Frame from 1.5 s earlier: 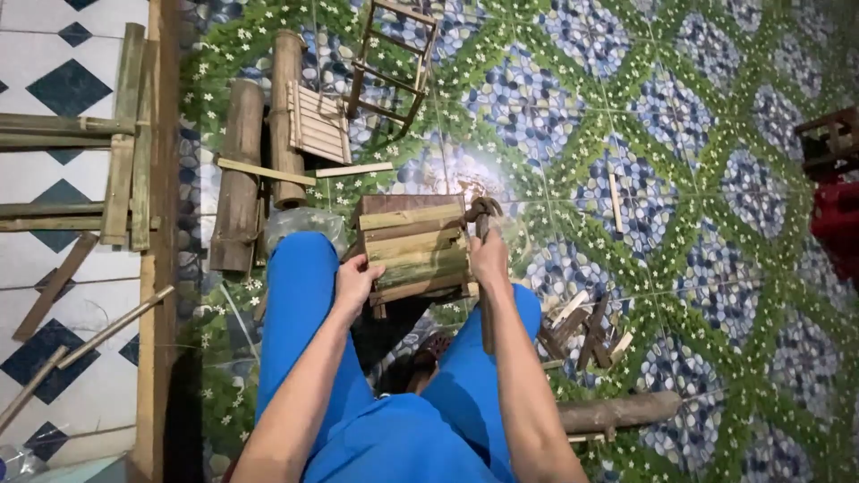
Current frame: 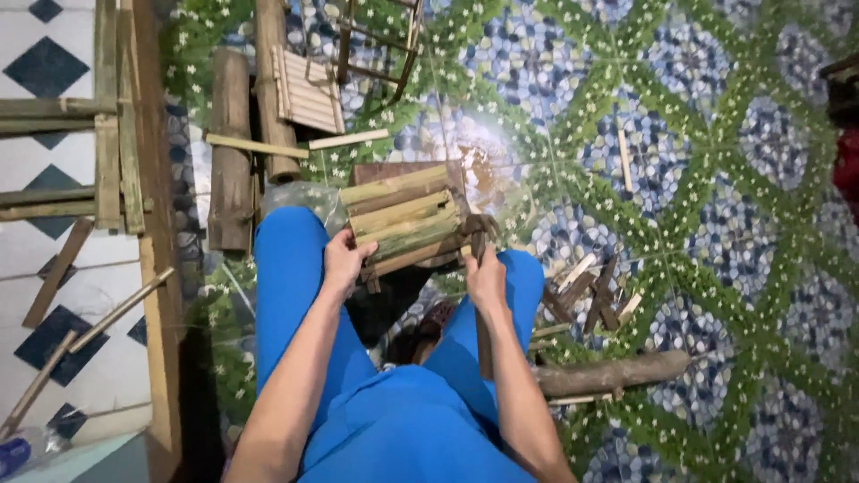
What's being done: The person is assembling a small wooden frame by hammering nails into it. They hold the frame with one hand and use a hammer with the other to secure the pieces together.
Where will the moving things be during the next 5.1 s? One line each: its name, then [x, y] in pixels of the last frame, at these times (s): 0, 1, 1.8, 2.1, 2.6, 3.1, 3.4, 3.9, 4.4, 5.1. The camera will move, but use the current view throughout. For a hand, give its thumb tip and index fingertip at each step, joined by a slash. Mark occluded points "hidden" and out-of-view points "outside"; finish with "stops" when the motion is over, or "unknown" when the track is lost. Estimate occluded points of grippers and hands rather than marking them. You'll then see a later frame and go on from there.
bamboo slat panel with green and tan strips: [404, 220] [406, 219] [408, 216] [415, 212] [431, 210] [421, 215] [415, 217] stops
claw hammer with wooden handle: [482, 278] [413, 294] [470, 301] [500, 275] [489, 275] [476, 287] [476, 301] [486, 297] [486, 302] [491, 276]
left hand: [379, 246]/[367, 243] [373, 247]/[364, 226] [383, 246]/[369, 231] [382, 244]/[373, 232] [407, 245]/[392, 233] [389, 247]/[369, 245] [373, 244]/[351, 244] [392, 245]/[366, 226] [387, 236]/[362, 217] [382, 238]/[359, 221]
right hand: [465, 258]/[472, 260] [397, 293]/[405, 283] [461, 275]/[464, 278] [499, 250]/[504, 248] [488, 251]/[493, 251] [480, 264]/[485, 261] [482, 266]/[488, 261] [483, 272]/[488, 272] [474, 288]/[484, 270] [478, 264]/[491, 247]

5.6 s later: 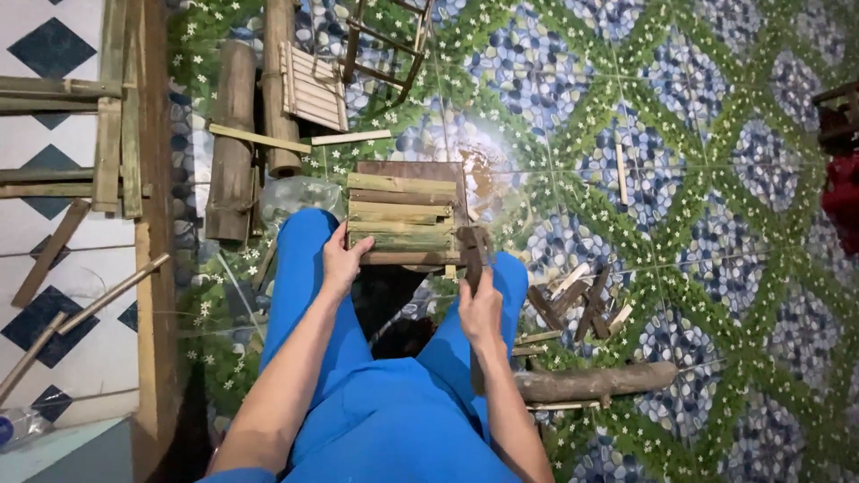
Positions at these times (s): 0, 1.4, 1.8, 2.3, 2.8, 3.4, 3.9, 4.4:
claw hammer with wooden handle: [476, 288] [477, 269] [478, 260] [474, 243] [476, 233] [476, 245] [450, 283] [460, 300]
left hand: [365, 239]/[346, 223] [369, 241]/[346, 222] [367, 245]/[345, 227] [369, 242]/[347, 224] [372, 239]/[350, 220] [374, 237]/[357, 226] [348, 201]/[351, 212] [359, 186]/[360, 190]
right hand: [460, 284]/[474, 270] [461, 264]/[479, 250] [463, 249]/[474, 241] [462, 238]/[473, 222] [460, 222]/[468, 215] [468, 235]/[471, 229] [437, 270]/[441, 269] [452, 284]/[454, 283]

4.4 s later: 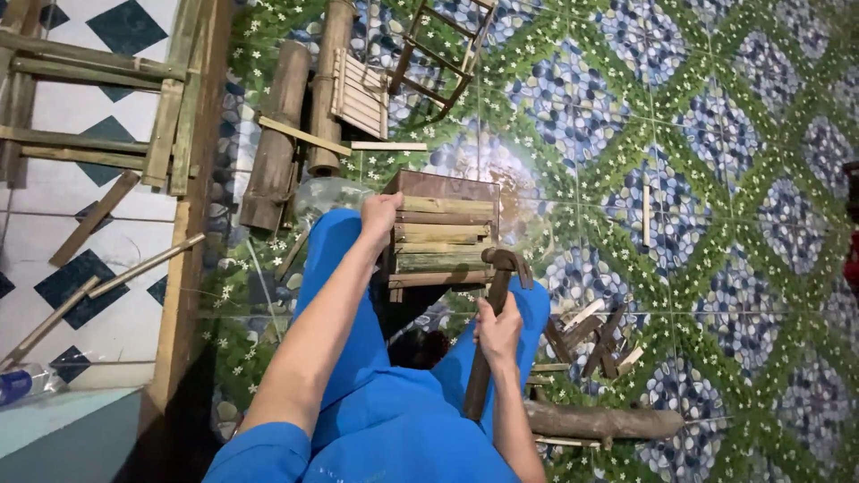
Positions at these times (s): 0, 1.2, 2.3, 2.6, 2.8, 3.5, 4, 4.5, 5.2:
bamboo slat panel with green and tan strips: [442, 243] [477, 250] [476, 263] stops
claw hammer with wooden handle: [490, 318] [512, 332] [468, 263] [470, 263] [470, 262] [465, 276] [472, 266] [467, 259] [470, 277]
left hand: [403, 194]/[402, 198] [441, 201]/[439, 200] [435, 281]/[436, 285] stops
right hand: [484, 301]/[485, 301] [507, 311]/[507, 319] [447, 259]/[458, 253] [458, 249]/[463, 245] [455, 251]/[463, 247] [449, 270]/[460, 263] [456, 260]/[462, 260] [449, 247]/[462, 241] [456, 269]/[460, 266]

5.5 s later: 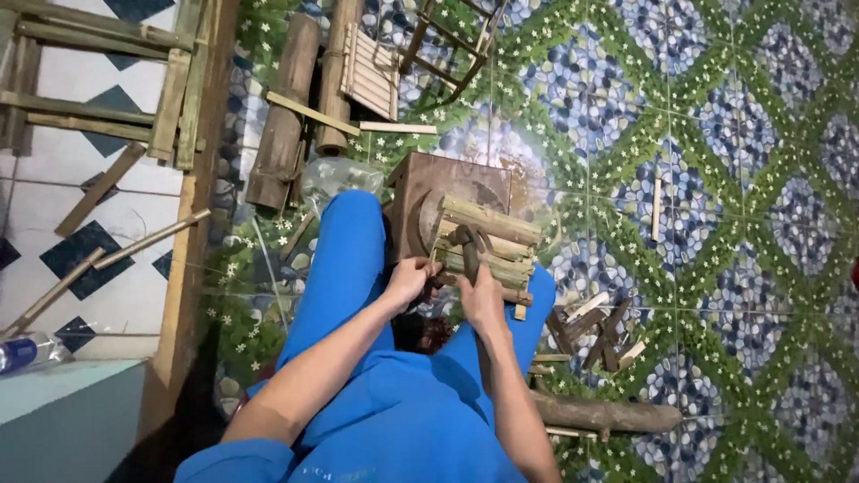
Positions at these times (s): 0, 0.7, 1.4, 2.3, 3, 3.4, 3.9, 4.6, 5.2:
claw hammer with wooden handle: [476, 282] [470, 297] [476, 305] [476, 274] [472, 325] [487, 327] [532, 330] stops
left hand: [438, 267]/[441, 269] [439, 268]/[442, 273] [437, 267]/[440, 273] [437, 268]/[440, 270] [430, 271]/[438, 274] [429, 270]/[425, 264] [437, 253]/[433, 255] [435, 248]/[432, 246] [439, 238]/[439, 217]
right hand: [458, 278]/[477, 263] [453, 286]/[463, 287] [459, 298]/[469, 293] [459, 269]/[473, 262] [452, 319]/[471, 306] [469, 318]/[474, 319] [529, 308]/[531, 309] [529, 312]/[537, 309] [518, 309]/[531, 305]

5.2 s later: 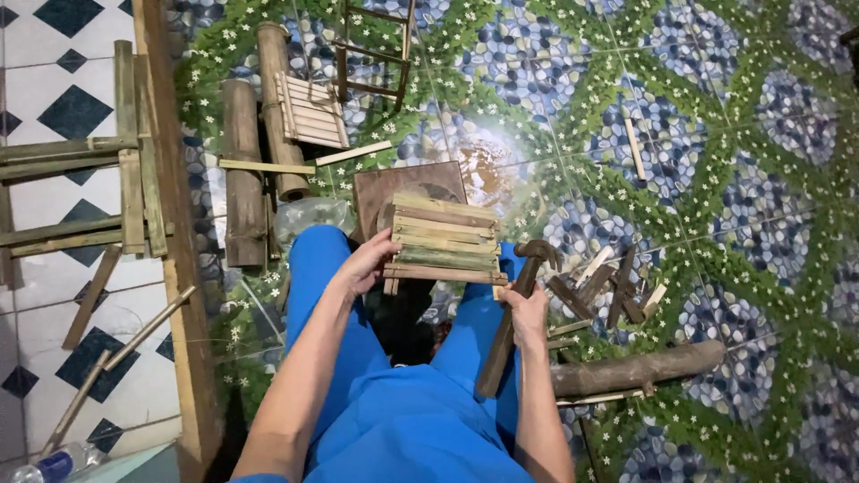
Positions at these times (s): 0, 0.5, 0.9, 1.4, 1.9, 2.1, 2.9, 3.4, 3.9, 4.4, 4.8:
bamboo slat panel with green and tan strips: [444, 240] [409, 238] [409, 237] [409, 237] [426, 232] [431, 238] [432, 259] [428, 278] stops
claw hammer with wooden handle: [514, 307] [480, 290] [481, 290] [478, 290] [485, 289] [486, 289] [490, 288] [484, 287] [479, 291] stops
left hand: [397, 249]/[395, 229] [376, 255]/[355, 235] [365, 227]/[356, 229] [381, 253]/[369, 233] [382, 249]/[378, 225] [388, 252]/[381, 226] [410, 289]/[432, 287] [423, 321]/[426, 317] [388, 273]/[370, 256] [392, 280]/[388, 274] [393, 271]/[380, 249]
right hand: [497, 293]/[509, 286] [462, 283]/[474, 270] [466, 281]/[480, 268] [467, 278]/[479, 265] [468, 276]/[481, 262] [472, 276]/[485, 263] [491, 278]/[490, 263] [478, 271]/[485, 262] [461, 273]/[477, 252] [467, 270]/[478, 255] [469, 270]/[479, 258]

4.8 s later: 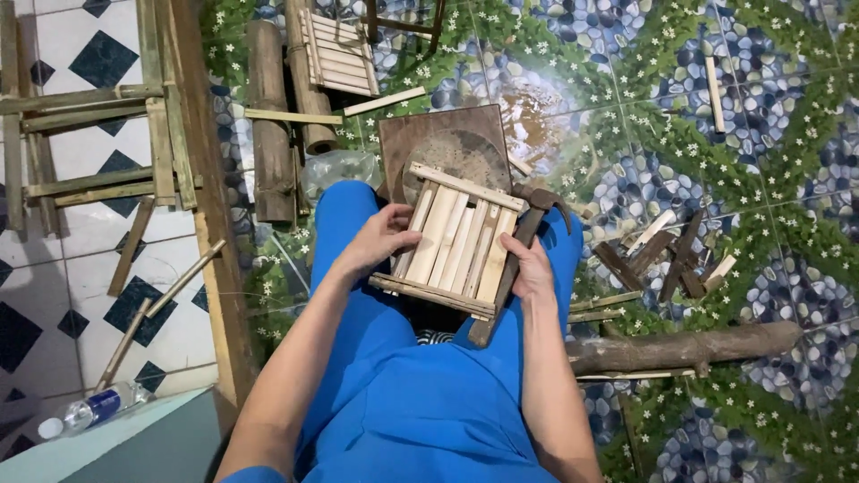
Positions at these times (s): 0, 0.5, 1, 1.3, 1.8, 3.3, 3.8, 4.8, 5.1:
bamboo slat panel with green and tan strips: [456, 243] [457, 241] [455, 244] [457, 242] [455, 242] [440, 188] stops
left hand: [418, 236]/[405, 210] [420, 299]/[434, 264] [410, 299]/[442, 257] [411, 292]/[450, 263] [420, 241]/[419, 240] [447, 226]/[434, 218] [448, 226]/[434, 217] [446, 225]/[434, 216] [442, 220]/[433, 213]

